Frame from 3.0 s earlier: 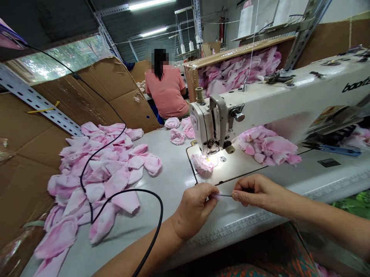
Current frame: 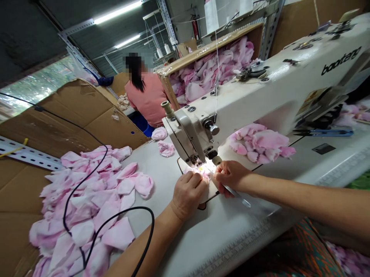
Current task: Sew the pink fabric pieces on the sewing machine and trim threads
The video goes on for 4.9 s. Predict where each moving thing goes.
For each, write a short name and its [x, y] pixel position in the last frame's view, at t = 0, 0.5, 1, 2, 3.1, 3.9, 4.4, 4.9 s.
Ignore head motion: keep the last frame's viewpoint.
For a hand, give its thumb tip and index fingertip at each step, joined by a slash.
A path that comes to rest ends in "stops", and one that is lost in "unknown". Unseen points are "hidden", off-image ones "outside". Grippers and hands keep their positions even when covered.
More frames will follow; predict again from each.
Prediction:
metal tweezers: [234, 192] [227, 202] [229, 205] [220, 176] [216, 177] stops
left hand: [205, 183]/[207, 184] [208, 183]/[208, 187] [204, 182]/[208, 184] [207, 185]/[212, 184] [206, 186]/[209, 185] [207, 190]/[212, 193] [206, 189]/[211, 188] [207, 189]/[214, 181]
right hand: [219, 181]/[221, 191] [212, 188]/[215, 197] [211, 189]/[214, 197] [226, 173]/[233, 179] [221, 170]/[230, 179] [223, 171]/[229, 177] stops

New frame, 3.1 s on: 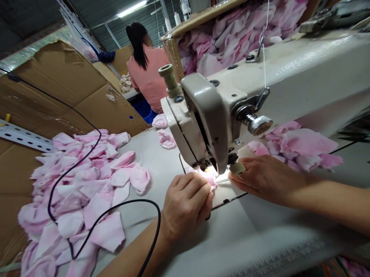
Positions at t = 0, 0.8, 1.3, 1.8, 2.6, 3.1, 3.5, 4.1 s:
left hand: [212, 193]/[217, 192] [214, 198]/[218, 201] [212, 196]/[218, 195] [213, 195]/[223, 188] [212, 195]/[222, 188] stops
right hand: [233, 174]/[244, 186] [235, 175]/[243, 183] [233, 175]/[241, 183] [233, 175]/[239, 184] [239, 169]/[250, 177] [236, 170]/[245, 177] unknown

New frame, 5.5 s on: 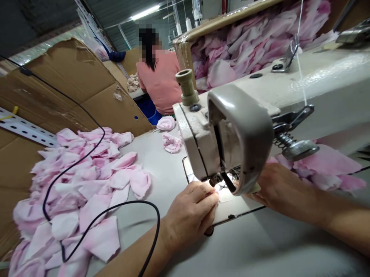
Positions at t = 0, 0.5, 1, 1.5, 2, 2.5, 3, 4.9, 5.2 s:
gathered pink fabric piece: [207, 184] [205, 183] [203, 184] [202, 182] [203, 179] [203, 180] [203, 182] [201, 177] [200, 177]
left hand: [215, 206]/[226, 198] [214, 201]/[222, 199] [212, 201]/[216, 205] [211, 199]/[215, 205] [209, 195]/[215, 198] [212, 196]/[215, 203] [216, 198]/[220, 204] [212, 208]/[218, 200] [217, 211]/[220, 194]
right hand: [242, 183]/[250, 195] [240, 179]/[243, 187] [241, 179]/[244, 188] [241, 179]/[240, 187] [239, 178]/[236, 186] [247, 179]/[245, 187] unknown

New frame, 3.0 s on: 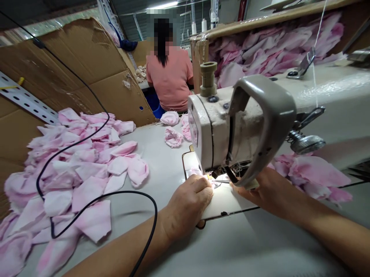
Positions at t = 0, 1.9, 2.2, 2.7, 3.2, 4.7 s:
gathered pink fabric piece: [200, 177] [198, 173] [197, 173] [197, 170] [197, 171] hidden
left hand: [212, 194]/[214, 200] [205, 203]/[212, 196] [210, 207]/[215, 191] [212, 212]/[214, 192] [205, 205]/[213, 188] unknown

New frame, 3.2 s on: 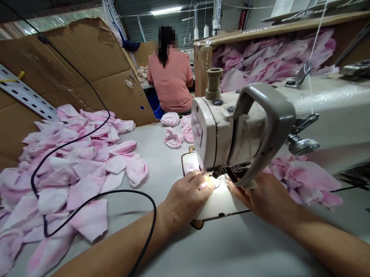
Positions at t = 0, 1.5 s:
metal tweezers: [225, 179] [225, 187]
right hand: [235, 182]/[236, 187] [228, 194]/[228, 192]

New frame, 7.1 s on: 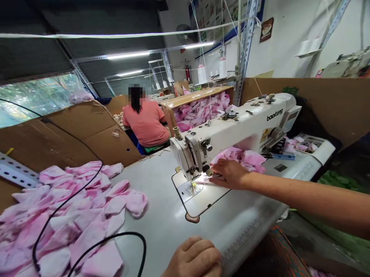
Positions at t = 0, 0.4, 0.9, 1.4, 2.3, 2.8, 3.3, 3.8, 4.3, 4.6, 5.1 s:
metal tweezers: [212, 179] [220, 195] [215, 208] [202, 208] [214, 248] [216, 246] [216, 242] [206, 206] [212, 208] [212, 216] [217, 221]
pink fabric piece: [216, 162] [216, 179] [209, 208] [195, 224] [195, 236] [193, 233] [196, 218] [199, 217] [195, 214] [196, 211] [198, 214]
left hand: [214, 263]/[222, 275] [206, 247]/[213, 239] [210, 247]/[204, 218] [188, 228]/[189, 231] [188, 223]/[191, 223] [182, 240]/[186, 238] [197, 208]/[198, 200] [194, 228]/[201, 225] [194, 227]/[201, 224] [197, 220]/[202, 220] [200, 222]/[202, 221]
right hand: [212, 179]/[213, 175] [221, 192]/[217, 188] [216, 207]/[213, 207] [200, 224]/[199, 217] [212, 228]/[196, 234] [210, 232]/[203, 233] [215, 235]/[204, 228] [202, 208]/[200, 208] [213, 206]/[215, 209] [215, 214]/[203, 212] [215, 218]/[205, 216]

